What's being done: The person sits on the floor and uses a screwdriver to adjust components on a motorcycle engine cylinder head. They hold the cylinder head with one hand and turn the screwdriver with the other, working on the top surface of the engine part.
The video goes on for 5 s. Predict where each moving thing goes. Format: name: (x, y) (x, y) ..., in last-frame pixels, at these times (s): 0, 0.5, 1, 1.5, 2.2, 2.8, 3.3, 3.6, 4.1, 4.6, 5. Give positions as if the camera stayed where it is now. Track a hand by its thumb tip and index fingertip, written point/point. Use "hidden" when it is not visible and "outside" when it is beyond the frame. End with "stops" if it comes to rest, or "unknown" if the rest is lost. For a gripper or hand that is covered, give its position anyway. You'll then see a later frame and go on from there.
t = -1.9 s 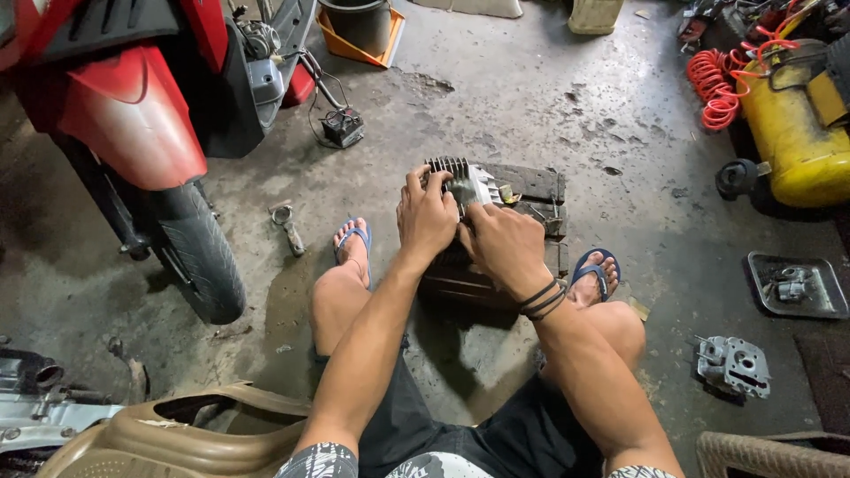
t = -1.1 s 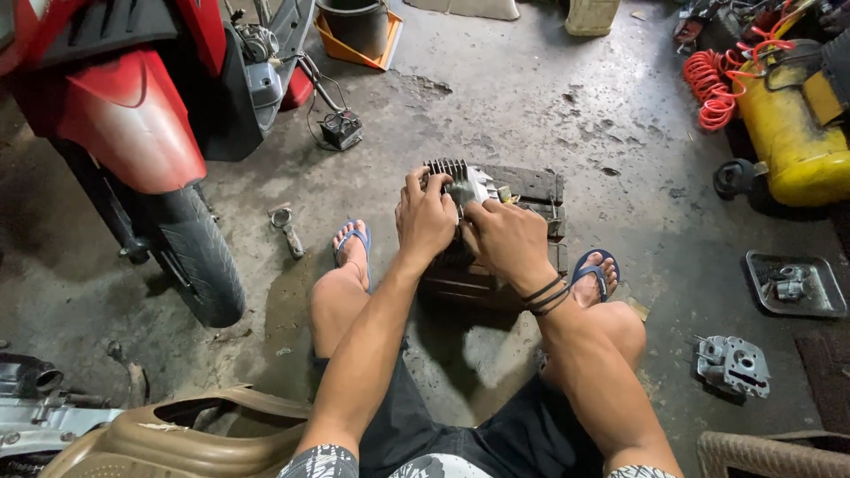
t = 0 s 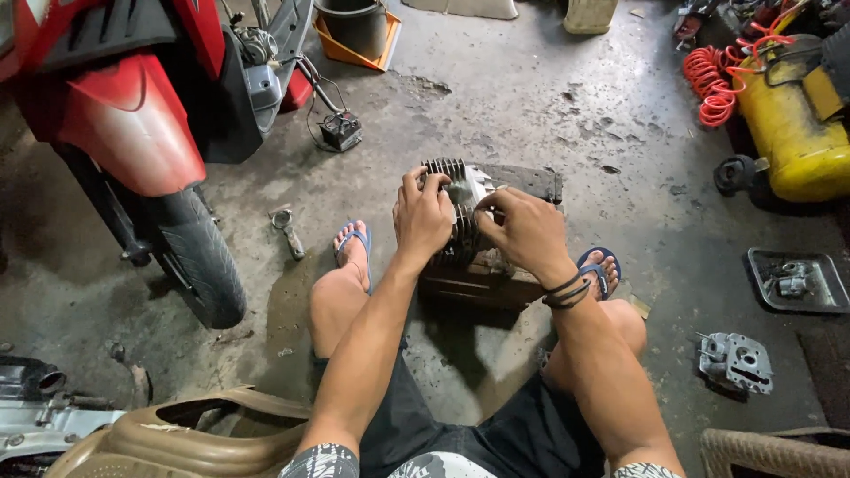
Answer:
right hand: (478, 217)/(486, 209) (464, 236)/(474, 226) (465, 237)/(473, 226) (467, 220)/(471, 215) stops

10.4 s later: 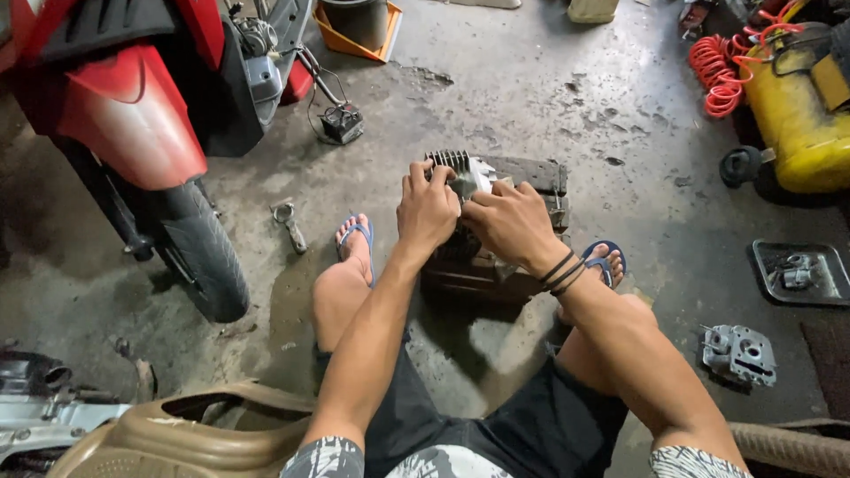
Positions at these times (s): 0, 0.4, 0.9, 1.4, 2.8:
right hand: (469, 216)/(473, 213) (470, 212)/(477, 211) (471, 207)/(479, 208) (504, 188)/(510, 184) (548, 225)/(547, 215)

